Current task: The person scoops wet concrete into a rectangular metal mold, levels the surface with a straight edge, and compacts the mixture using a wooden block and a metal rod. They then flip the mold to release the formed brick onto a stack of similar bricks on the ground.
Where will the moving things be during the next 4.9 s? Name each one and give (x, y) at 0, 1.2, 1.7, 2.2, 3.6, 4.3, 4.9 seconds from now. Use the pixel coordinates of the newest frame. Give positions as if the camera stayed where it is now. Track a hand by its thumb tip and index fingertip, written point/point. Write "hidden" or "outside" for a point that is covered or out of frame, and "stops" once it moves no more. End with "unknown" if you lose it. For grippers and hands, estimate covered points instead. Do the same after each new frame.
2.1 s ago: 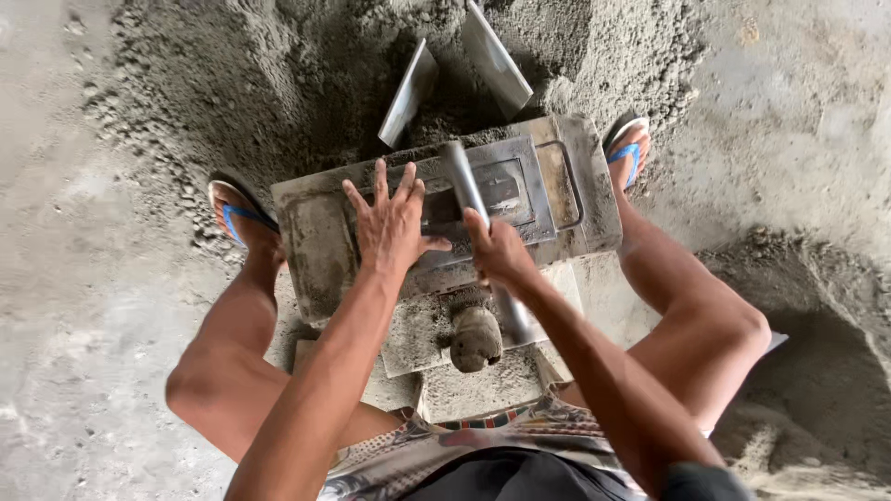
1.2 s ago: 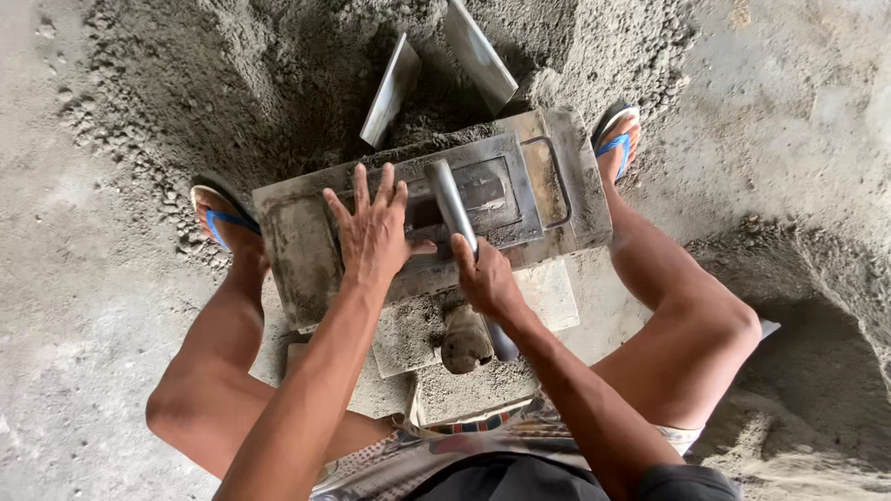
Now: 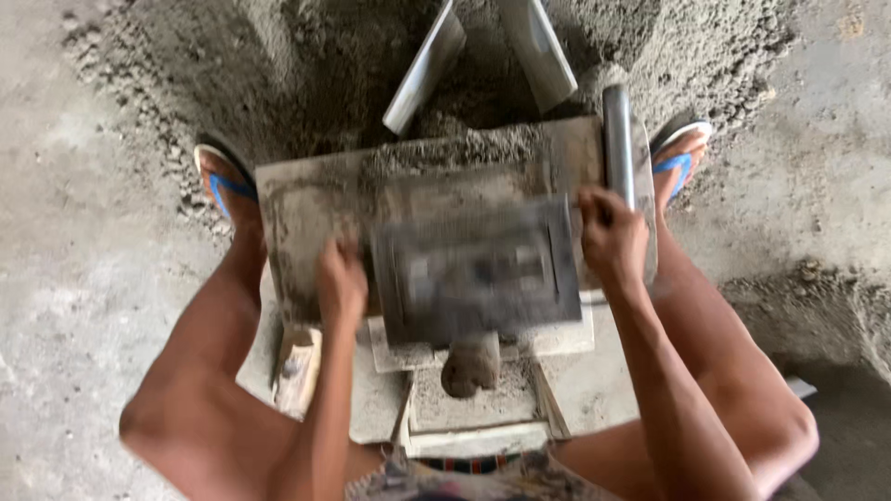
rectangular metal mold with handles: (476, 271) (500, 372) (489, 337) (483, 315) (483, 315) (483, 315) hidden
metal press plate with handle: (476, 278) (498, 394) (494, 418) (507, 399) (310, 251) (310, 251) hidden
concrete brick: hidden (492, 345) (489, 364) (489, 364) (489, 364) (487, 355) hidden
left hand: (351, 245)/(354, 242) (387, 345)/(394, 360) (404, 332)/(411, 339) (512, 445)/(507, 390) (364, 329)/(383, 333) (385, 325)/(408, 329) unknown
right hand: (580, 189)/(580, 188) (621, 326)/(601, 340) (586, 308)/(580, 313) (565, 454)/(555, 421) (577, 323)/(581, 308) (563, 325)/(539, 329) unknown

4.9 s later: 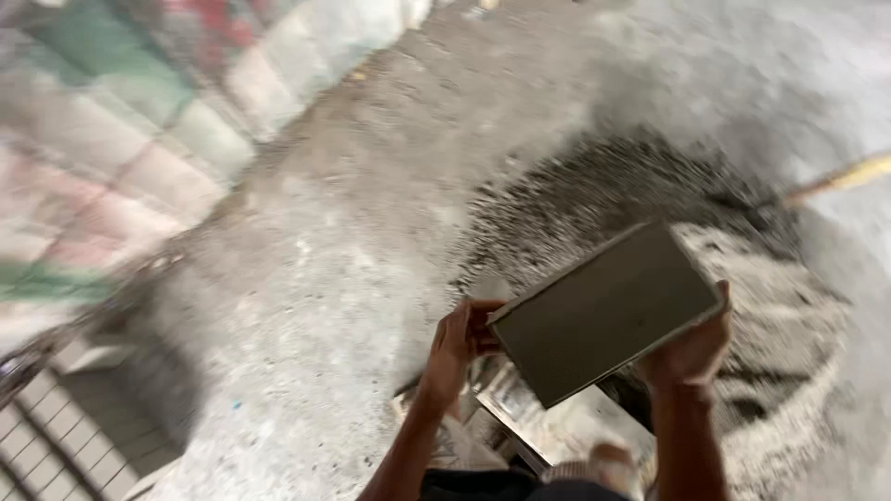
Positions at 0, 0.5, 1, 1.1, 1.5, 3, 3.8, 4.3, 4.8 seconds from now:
concrete brick: (606, 312) (148, 260) outside outside outside (131, 360) (92, 362) stops
black base plate: hidden hidden hidden hidden hidden (166, 377) (112, 401) (55, 398) (315, 413)
left hand: (462, 304)/(504, 309) (83, 319)/(122, 288) outside outside outside (99, 369)/(101, 364) (50, 411)/(65, 404) outside (231, 393)/(247, 380)
right hand: (705, 280)/(655, 262) (129, 204)/(128, 202) outside outside outside (171, 337)/(167, 346) (95, 379)/(102, 383) outside/(17, 384) (255, 483)/(327, 472)

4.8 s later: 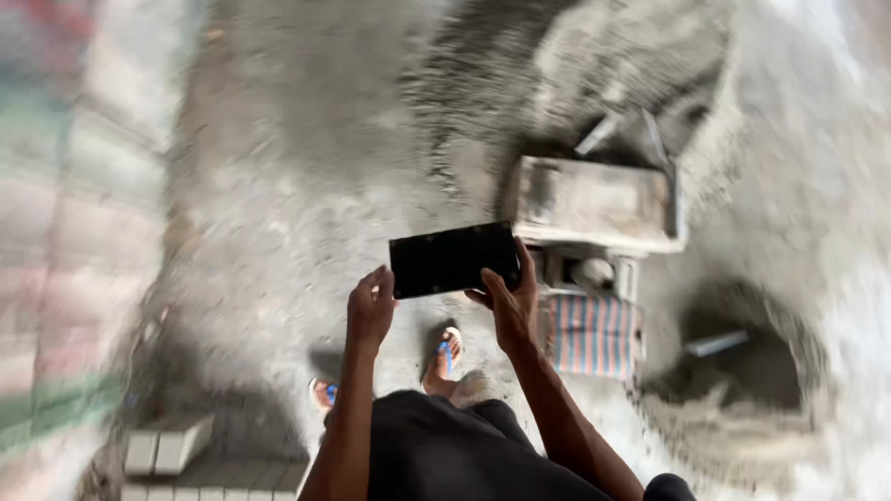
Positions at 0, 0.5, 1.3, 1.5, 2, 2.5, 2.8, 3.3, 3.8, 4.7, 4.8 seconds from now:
rectangular metal mold with handles: (588, 271) (588, 271) (588, 271) (588, 271) (588, 271) (588, 271) (588, 271) (588, 271) (568, 285) (604, 191) (604, 191)
black base plate: (454, 259) (607, 178) (681, 170) (636, 201) (606, 174) (599, 191) (606, 189) stops
left hand: (388, 281)/(383, 278) (578, 151)/(560, 160) (671, 162)/(650, 156) (636, 198)/(612, 189) (605, 177)/(584, 162) (597, 193)/(573, 182) (602, 197)/(583, 183) (573, 252)/(568, 245) (532, 265)/(527, 271) (563, 167)/(562, 178) (565, 167)/(562, 177)
right hand: (484, 278)/(518, 247) (663, 186)/(675, 182) (722, 182)/(730, 177) (668, 204)/(674, 197) (628, 177)/(639, 167) (626, 187)/(633, 181) (637, 193)/(644, 186) (632, 255)/(626, 253) (607, 284)/(607, 286) (658, 184)/(649, 194) (657, 183)/(649, 193)

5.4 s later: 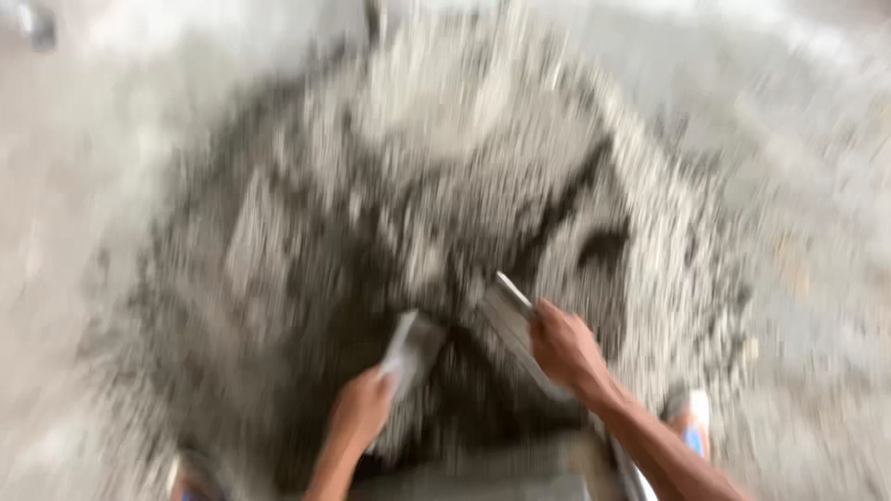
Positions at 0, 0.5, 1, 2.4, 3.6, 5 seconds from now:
metal scraper blade: (406, 365) (294, 165) (382, 274) (406, 483) outside (401, 460)
metal scraper blade: (523, 331) (601, 160) (474, 252) (554, 455) (436, 438) outside
left hand: (382, 374)/(377, 385) (297, 189)/(293, 188) (376, 308)/(377, 310) outside outside outside/(382, 484)
right hand: (542, 312)/(544, 327) (594, 170)/(600, 182) (467, 274)/(475, 285) outside (430, 441)/(436, 430) outside

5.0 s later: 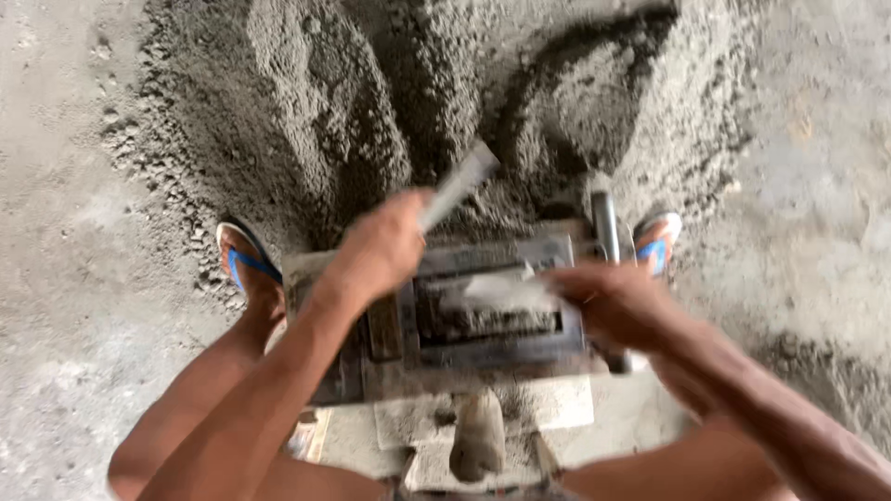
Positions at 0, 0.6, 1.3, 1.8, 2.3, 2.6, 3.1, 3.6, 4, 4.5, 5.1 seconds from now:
metal scraper blade: (448, 192) (352, 179) (429, 269) (478, 265) (486, 259) (357, 344) (455, 143) (440, 158) stops
metal scraper blade: (512, 292) (470, 212) (484, 290) (550, 373) (519, 329) (638, 343) (513, 128) (532, 141) stops
wooden tamping block: (309, 434) (309, 434) (309, 434) (309, 434) (309, 434) hidden hidden hidden hidden (280, 444) outside
left hand: (417, 251)/(425, 220) (346, 201)/(334, 186) (423, 336)/(413, 300) (443, 309)/(463, 281) (441, 318)/(465, 268) (360, 363)/(348, 343) (451, 178)/(438, 159) (368, 290)/(370, 316) (219, 319)/(221, 312) (316, 431)/(288, 417) (109, 419)/(72, 369)
right hand: (557, 298)/(544, 291) (476, 202)/(473, 204) (537, 306)/(499, 297) (604, 378)/(579, 365) (590, 340)/(561, 321) (649, 359)/(657, 345) (525, 167)/(536, 152) (600, 292)/(601, 281) (444, 237)/(459, 252) (180, 477)/(202, 456) (450, 279)/(440, 266)

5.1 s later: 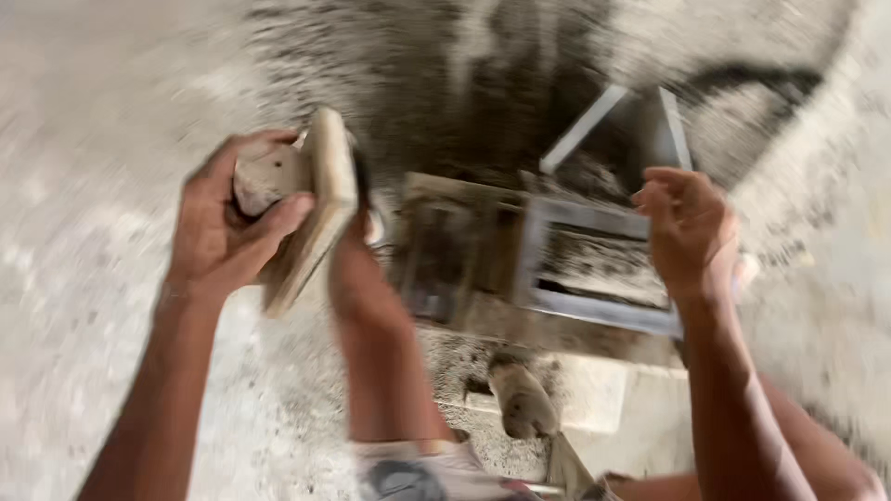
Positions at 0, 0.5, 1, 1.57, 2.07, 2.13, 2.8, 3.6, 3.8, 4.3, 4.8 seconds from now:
metal rod: hidden (709, 293) (830, 287) (725, 368) (726, 354) (780, 333) (681, 340) (697, 351) (714, 303) (747, 348) (757, 270)
rectangular metal mold with handles: (601, 267) (601, 267) (601, 267) (610, 273) (603, 267) (602, 264) (614, 265) (609, 273) (616, 269) (632, 270) (632, 270)
wooden tamping block: (295, 206) (819, 252) (767, 264) (764, 318) (711, 293) (711, 291) (717, 294) (721, 296) (727, 291) (761, 293) (810, 304)
left hand: (321, 211)/(299, 154) (718, 307)/(692, 260) (673, 303)/(674, 263) (596, 314)/(596, 234) (568, 303)/(582, 232) (568, 303)/(582, 233) (574, 305)/(583, 233) (573, 301)/(581, 233) (580, 303)/(579, 232) (643, 309)/(638, 255) (624, 292)/(646, 253)
right hand: (653, 202)/(643, 188) (692, 279)/(710, 274) (828, 260)/(803, 265) (700, 305)/(676, 338) (703, 288)/(671, 317) (757, 286)/(717, 311) (711, 313)/(678, 327) (690, 302)/(652, 346) (685, 303)/(656, 321) (736, 310)/(719, 343) (703, 296)/(690, 263)

